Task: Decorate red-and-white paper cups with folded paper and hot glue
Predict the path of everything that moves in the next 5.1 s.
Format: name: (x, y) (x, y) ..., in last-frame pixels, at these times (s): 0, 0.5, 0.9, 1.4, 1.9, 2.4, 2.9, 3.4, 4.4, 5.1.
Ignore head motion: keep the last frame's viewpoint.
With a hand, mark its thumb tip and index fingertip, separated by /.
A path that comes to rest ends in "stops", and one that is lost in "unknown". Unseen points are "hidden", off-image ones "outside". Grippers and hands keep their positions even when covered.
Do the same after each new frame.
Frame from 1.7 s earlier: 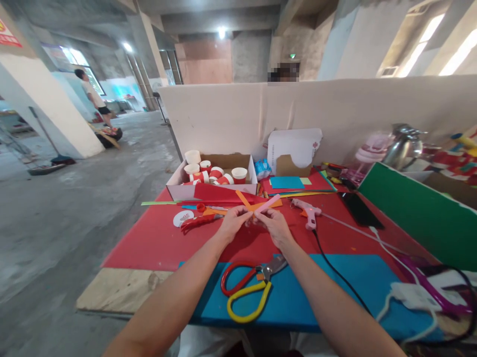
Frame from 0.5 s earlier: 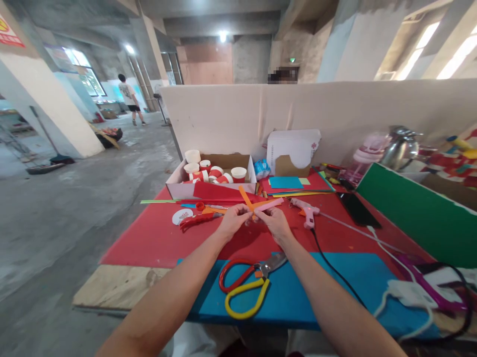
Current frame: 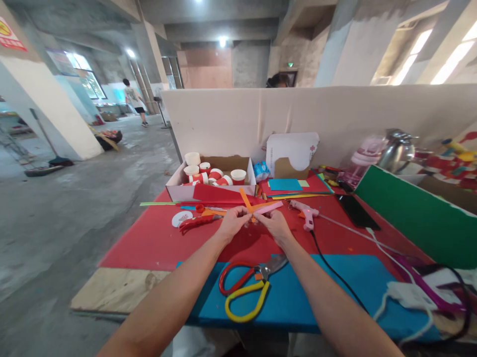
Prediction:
right hand: (253, 213)/(253, 217) (254, 211)/(254, 214) (253, 213)/(254, 212) (254, 211)/(254, 214) (253, 213)/(254, 214) (279, 197)/(279, 201) (256, 209)/(257, 214) (277, 199)/(278, 202) (255, 213)/(255, 218) (255, 211)/(256, 215)

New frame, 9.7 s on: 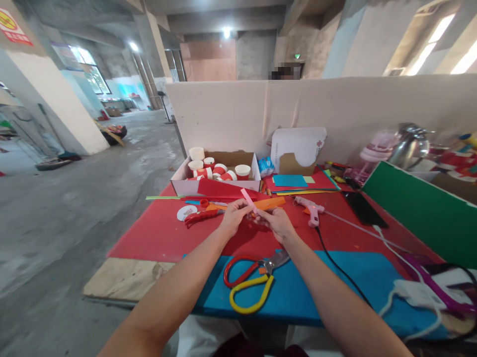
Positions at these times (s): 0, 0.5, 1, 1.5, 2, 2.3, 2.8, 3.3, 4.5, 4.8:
right hand: (255, 210)/(256, 211) (256, 207)/(259, 211) (256, 208)/(257, 210) (255, 211)/(256, 211) (258, 208)/(262, 211) (257, 208)/(260, 213) (259, 207)/(261, 208) (264, 205)/(269, 206) (259, 206)/(259, 208) (258, 207)/(258, 210)

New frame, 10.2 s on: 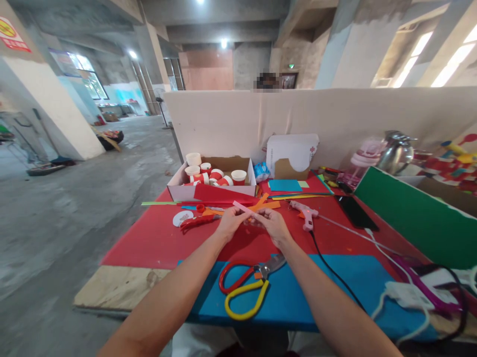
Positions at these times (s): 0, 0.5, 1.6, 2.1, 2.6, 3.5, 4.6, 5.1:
right hand: (252, 214)/(255, 214) (252, 213)/(258, 215) (250, 217)/(258, 218) (251, 215)/(257, 215) (251, 215)/(257, 218) (253, 213)/(254, 216) (278, 199)/(278, 202) (259, 210)/(259, 211)

